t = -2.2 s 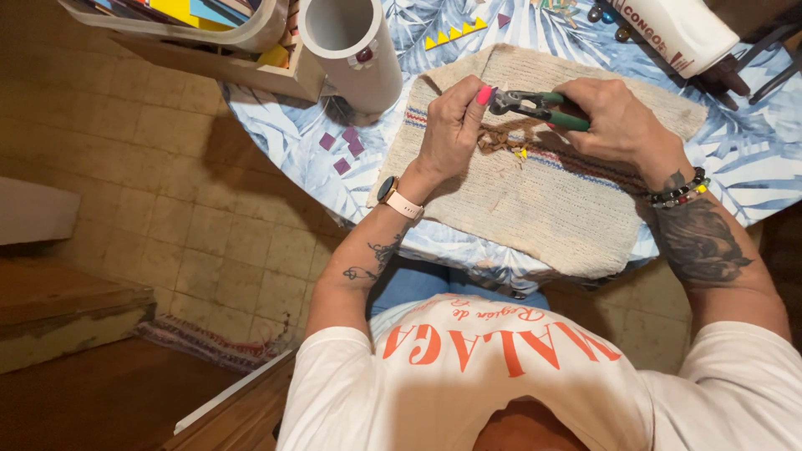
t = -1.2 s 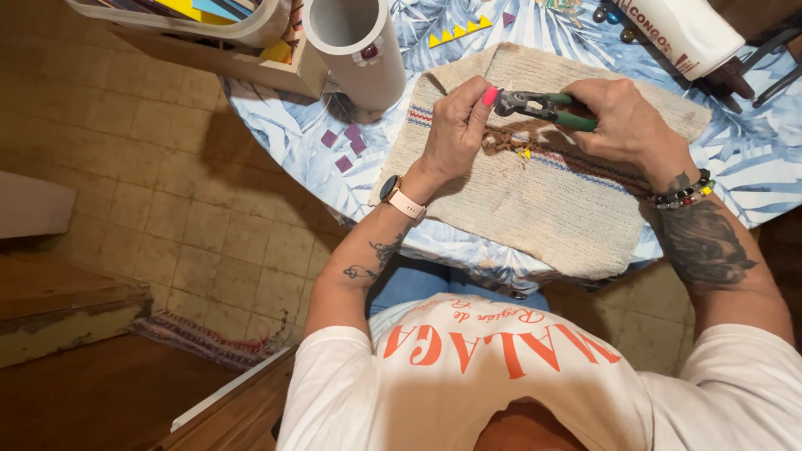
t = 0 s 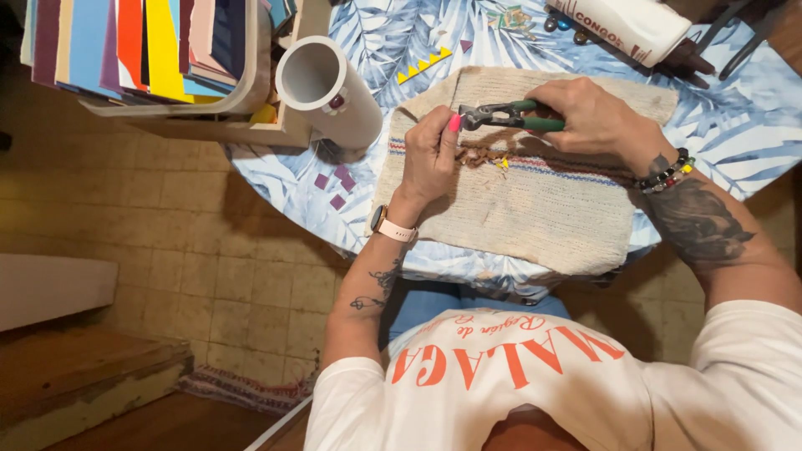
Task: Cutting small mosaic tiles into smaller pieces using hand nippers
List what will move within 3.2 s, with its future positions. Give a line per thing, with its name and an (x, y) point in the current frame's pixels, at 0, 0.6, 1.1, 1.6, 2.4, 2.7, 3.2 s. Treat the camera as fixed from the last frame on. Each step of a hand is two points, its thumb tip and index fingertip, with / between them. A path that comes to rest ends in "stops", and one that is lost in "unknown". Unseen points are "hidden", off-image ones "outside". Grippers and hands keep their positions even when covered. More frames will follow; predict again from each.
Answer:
green-handled tile nippers: (504, 115) (503, 114) (564, 45) (578, 36) (573, 39) (572, 40) (565, 45)
small purple mosaic tile: (321, 182) (321, 182) (321, 182) (321, 182) (321, 182) (334, 169) (507, 93)
left hand: (455, 119)/(452, 141) (454, 118)/(448, 143) (465, 37)/(455, 58) unknown
right hand: (533, 126)/(532, 116) (534, 127)/(532, 116) (555, 79)/(559, 67) (564, 67)/(559, 50) (564, 84)/(562, 82) (548, 86)/(558, 40) (539, 96)/(528, 93)

